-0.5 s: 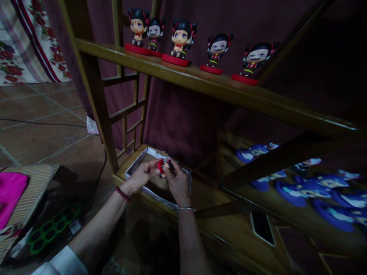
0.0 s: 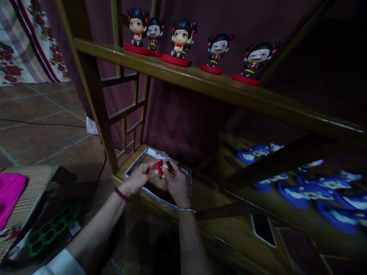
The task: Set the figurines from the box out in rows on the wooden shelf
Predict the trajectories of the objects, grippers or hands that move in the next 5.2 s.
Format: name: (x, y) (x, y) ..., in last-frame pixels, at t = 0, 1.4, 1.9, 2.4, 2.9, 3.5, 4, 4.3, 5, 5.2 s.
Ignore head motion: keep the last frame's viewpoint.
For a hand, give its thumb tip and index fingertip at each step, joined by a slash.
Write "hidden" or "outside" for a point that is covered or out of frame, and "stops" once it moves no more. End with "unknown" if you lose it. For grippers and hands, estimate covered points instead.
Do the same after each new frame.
black-haired figurine on red base: (163, 167) (163, 161) (163, 162) (165, 164) (168, 193) hidden hidden hidden (231, 45) (225, 52)
left hand: (162, 171)/(166, 161) (159, 168)/(160, 157) (159, 166)/(161, 158) (162, 168)/(165, 161) (164, 209)/(169, 188) unknown
right hand: (165, 168)/(165, 159) (161, 170)/(165, 159) (161, 169)/(166, 158) (162, 174)/(167, 160) (163, 206)/(170, 179) unknown

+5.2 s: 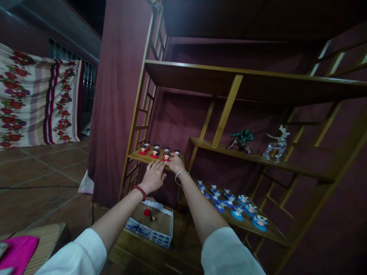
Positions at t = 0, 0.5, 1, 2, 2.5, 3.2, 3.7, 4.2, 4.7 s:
left hand: (165, 175)/(168, 165) (165, 172)/(166, 165) (165, 171)/(165, 165) (163, 171)/(165, 165) (162, 173)/(166, 165) (161, 175)/(165, 166) (160, 176)/(165, 166) (162, 179)/(165, 166) (156, 213)/(159, 209)
right hand: (165, 162)/(169, 155) (164, 161)/(169, 155) (164, 162)/(167, 156) (165, 161)/(168, 156) (165, 161)/(167, 157) (165, 161)/(167, 158) (169, 162)/(170, 157) (167, 176)/(164, 165) (155, 211)/(148, 205)

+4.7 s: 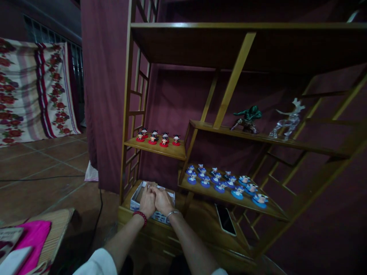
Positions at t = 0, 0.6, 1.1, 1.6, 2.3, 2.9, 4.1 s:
left hand: (157, 197)/(160, 193) (150, 206)/(151, 206) (150, 203)/(151, 203) (146, 190)/(147, 189) (146, 192)/(146, 189) (147, 193)/(147, 191) (150, 193)/(151, 189)
right hand: (156, 195)/(148, 190) (157, 201)/(153, 200) (155, 202)/(153, 202) unknown

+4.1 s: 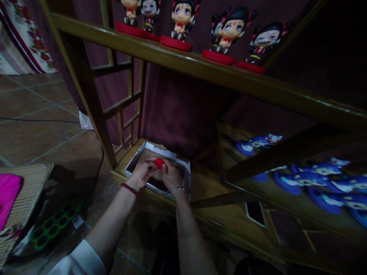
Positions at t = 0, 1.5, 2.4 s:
round red base: (159, 163) (150, 159) (151, 159)
left hand: (155, 164)/(157, 159) (147, 158)/(149, 156) (147, 158)/(148, 156)

